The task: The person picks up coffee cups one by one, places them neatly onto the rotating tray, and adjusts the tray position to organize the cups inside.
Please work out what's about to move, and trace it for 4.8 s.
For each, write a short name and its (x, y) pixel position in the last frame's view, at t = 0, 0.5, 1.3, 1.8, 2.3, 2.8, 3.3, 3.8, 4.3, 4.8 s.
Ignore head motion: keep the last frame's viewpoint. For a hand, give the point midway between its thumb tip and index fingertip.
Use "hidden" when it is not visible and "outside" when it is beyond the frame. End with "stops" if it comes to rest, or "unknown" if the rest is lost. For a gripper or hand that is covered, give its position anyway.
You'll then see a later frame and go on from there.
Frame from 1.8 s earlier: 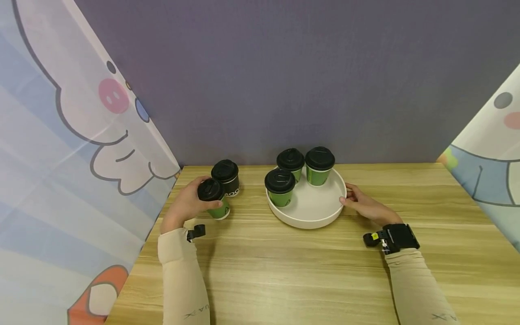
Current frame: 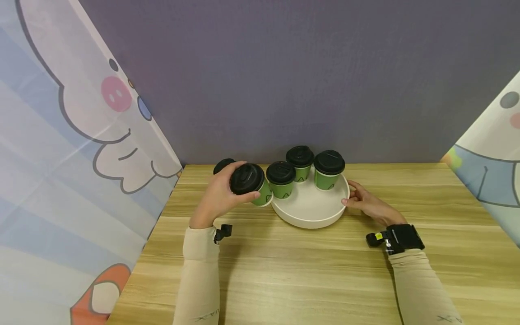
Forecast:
green coffee cup with black lid: (251, 184) (258, 185) (277, 186) (283, 188) (285, 191) (289, 194) (289, 192) (288, 190) (286, 189) (282, 187)
black coffee cup with white lettering: (223, 168) (223, 168) (223, 168) (223, 168) (223, 168) (223, 168) (223, 168) (223, 168) (223, 168) (233, 173)
left hand: (251, 179) (259, 179) (280, 181) (284, 183) (288, 185) (292, 188) (293, 187) (290, 185) (288, 183) (239, 166)

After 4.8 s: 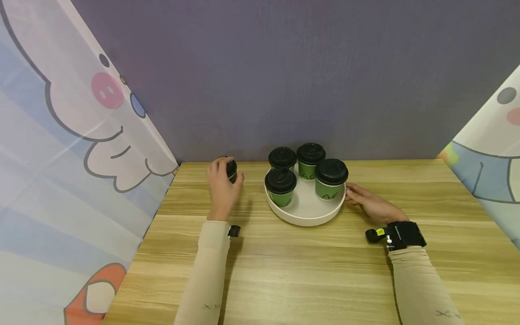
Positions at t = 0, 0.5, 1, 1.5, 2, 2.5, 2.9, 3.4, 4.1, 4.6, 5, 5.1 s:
black coffee cup with white lettering: (228, 172) (226, 174) (227, 176) (226, 180) (229, 181) (237, 180) (242, 182) (250, 188) (275, 189) (294, 191) (300, 194) (301, 194)
left hand: (235, 165) (222, 167) (224, 169) (222, 170) (226, 173) (235, 169) (240, 173) (251, 181) (278, 184) (297, 187) (305, 192) (305, 193)

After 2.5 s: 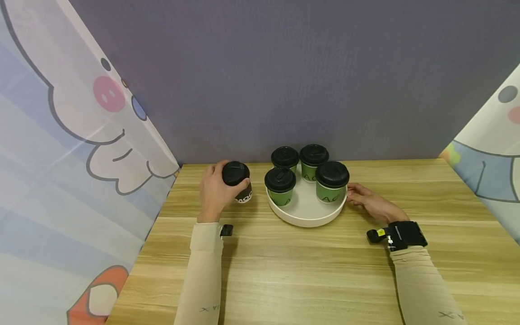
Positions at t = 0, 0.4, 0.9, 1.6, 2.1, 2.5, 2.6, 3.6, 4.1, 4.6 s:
black coffee cup with white lettering: (238, 181) (243, 184) (252, 189) (277, 190) (295, 192) (302, 195) (302, 195) (307, 197) stops
left hand: (236, 170) (242, 175) (253, 182) (280, 185) (298, 188) (306, 193) (307, 194) (315, 199) stops

